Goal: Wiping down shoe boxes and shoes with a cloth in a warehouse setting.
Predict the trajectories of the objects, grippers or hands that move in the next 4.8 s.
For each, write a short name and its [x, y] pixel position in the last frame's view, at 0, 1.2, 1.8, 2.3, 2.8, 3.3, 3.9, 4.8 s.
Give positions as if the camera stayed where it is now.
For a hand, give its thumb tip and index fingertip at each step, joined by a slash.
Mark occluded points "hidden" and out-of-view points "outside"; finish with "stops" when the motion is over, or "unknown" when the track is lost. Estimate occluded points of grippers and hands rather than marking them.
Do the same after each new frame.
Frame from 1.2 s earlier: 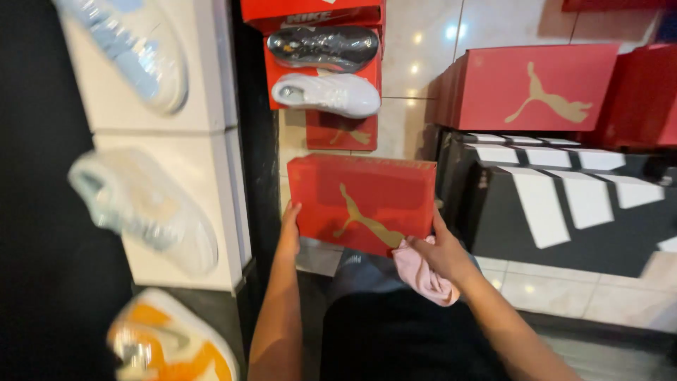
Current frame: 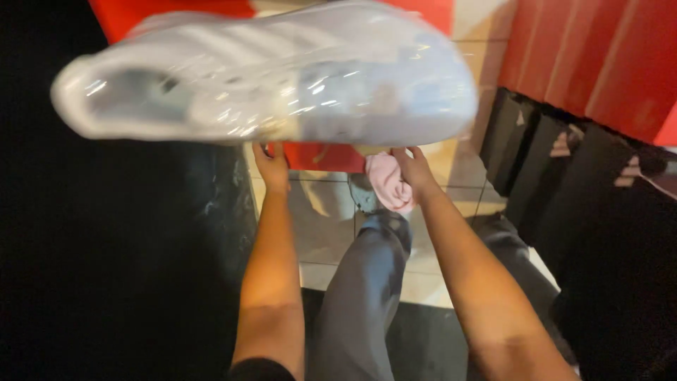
red Puma shoe box: [326, 155] [342, 166] stops
red Puma shoe box: [640, 69] [640, 69] [640, 69] [620, 91] [646, 74] outside outside outside
pink cloth: [389, 183] [427, 316] hidden outside hidden hidden hidden hidden
left hand: [279, 141]/[261, 134] [388, 254]/[393, 252] outside outside unknown
right hand: [393, 144]/[402, 145] [436, 334]/[455, 275] unknown

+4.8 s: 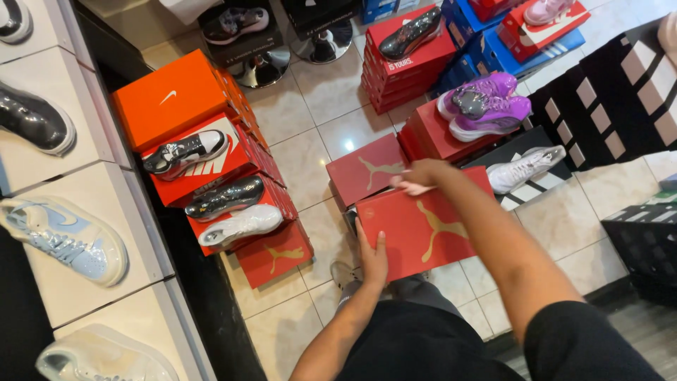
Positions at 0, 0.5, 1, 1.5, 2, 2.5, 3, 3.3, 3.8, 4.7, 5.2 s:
red Puma shoe box: [425, 223] [435, 219] [437, 216] [435, 215] [431, 216] [431, 212] [436, 206] [434, 212] [437, 214] [417, 228] [415, 223]
pink cloth: [410, 185] [395, 236] [412, 241] [444, 221] [491, 192] [424, 265] [417, 266] [342, 236] [361, 224] [446, 161] [347, 201]
left hand: [379, 231]/[355, 217] [371, 233]/[360, 218] [372, 230]/[357, 216] [373, 229]/[357, 214] [371, 229]/[355, 215] [369, 228]/[352, 213] [418, 292]/[411, 256] [353, 250]/[338, 239] [369, 222]/[360, 213] [460, 156]/[457, 152] [345, 196]/[341, 191]
right hand: [397, 182]/[404, 183] [412, 259]/[394, 240] [427, 260]/[411, 242] [450, 248]/[440, 228] [486, 196]/[491, 185] [413, 264]/[408, 255] [417, 263]/[402, 265] [461, 216]/[488, 180] [460, 219]/[497, 172] [441, 229]/[479, 182] [445, 224]/[481, 177]

